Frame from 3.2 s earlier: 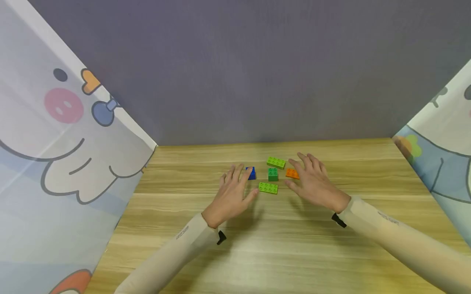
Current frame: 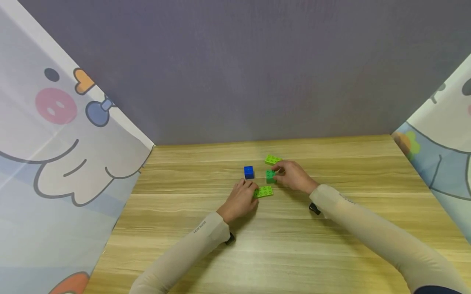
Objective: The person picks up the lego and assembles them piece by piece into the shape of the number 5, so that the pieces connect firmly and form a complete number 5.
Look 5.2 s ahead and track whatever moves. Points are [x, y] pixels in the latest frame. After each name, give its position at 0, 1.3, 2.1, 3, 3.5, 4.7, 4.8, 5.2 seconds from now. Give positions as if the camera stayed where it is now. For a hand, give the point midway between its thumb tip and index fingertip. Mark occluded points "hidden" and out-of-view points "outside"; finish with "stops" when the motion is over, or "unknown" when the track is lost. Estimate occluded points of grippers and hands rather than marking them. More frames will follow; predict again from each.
square green lego brick: [271, 176] [270, 179] [268, 184] [270, 187] stops
left hand: [259, 197] [260, 179] [267, 186] [268, 190] stops
right hand: [273, 176] [274, 179] [271, 187] [272, 189] [273, 191] [274, 193] [274, 192] [274, 183]

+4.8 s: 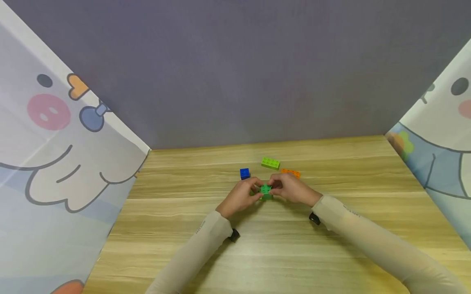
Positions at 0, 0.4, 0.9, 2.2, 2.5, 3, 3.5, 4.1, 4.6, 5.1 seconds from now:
long lime green lego brick: [271, 163] [271, 163] [271, 163] [269, 161] [269, 161] [265, 161] [262, 164] [263, 170] [263, 175] [263, 179]
left hand: [265, 194] [265, 194] [264, 193] [265, 193] [265, 193] [265, 193] [261, 185] [258, 179] stops
right hand: [270, 194] [270, 185] [274, 173] [276, 163] [276, 163] [271, 162] [268, 164] [271, 171] [272, 176] [271, 181]

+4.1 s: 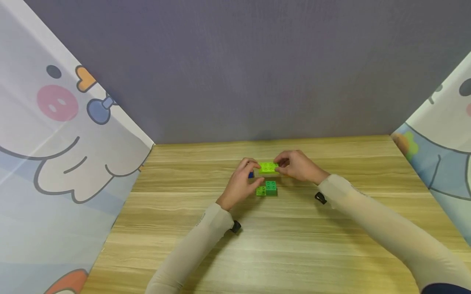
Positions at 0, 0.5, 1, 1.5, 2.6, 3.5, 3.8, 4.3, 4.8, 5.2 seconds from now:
long lime green lego brick: [268, 167] [268, 172] [268, 176] [268, 181] [267, 185] stops
left hand: [263, 176] [263, 175] [262, 178] [262, 183] [259, 187] [259, 187] [259, 188] [259, 188] [256, 179] [248, 170]
right hand: [275, 168] [277, 173] [276, 178] [276, 183] [273, 188] stops

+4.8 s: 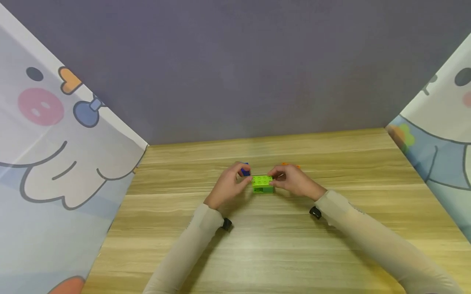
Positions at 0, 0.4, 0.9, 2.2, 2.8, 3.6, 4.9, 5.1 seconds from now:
square blue lego brick: [245, 171] [245, 169] [245, 169] [245, 169] [248, 169] [252, 174] [257, 177] [257, 177]
left hand: [251, 176] [243, 166] [242, 168] [243, 167] [245, 169] [249, 174] [256, 178] [256, 178]

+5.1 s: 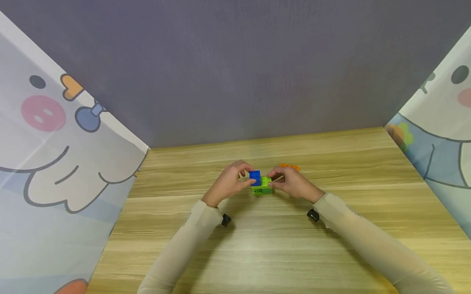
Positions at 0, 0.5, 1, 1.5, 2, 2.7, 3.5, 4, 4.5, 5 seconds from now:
right hand: [269, 185] [269, 185] [268, 186] [269, 185] [268, 185] [267, 185] [283, 178] [296, 176] stops

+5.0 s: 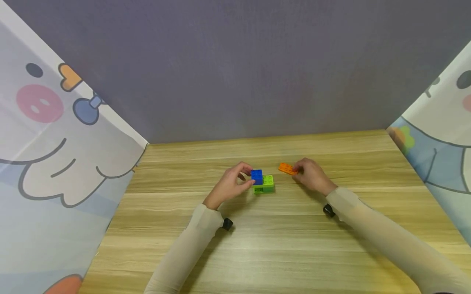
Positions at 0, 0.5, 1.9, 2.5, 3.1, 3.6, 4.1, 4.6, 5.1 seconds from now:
long orange lego brick: [288, 169] [286, 169] [275, 164] [267, 169] [263, 171] stops
right hand: [295, 176] [294, 175] [283, 167] [275, 173] [271, 175] stops

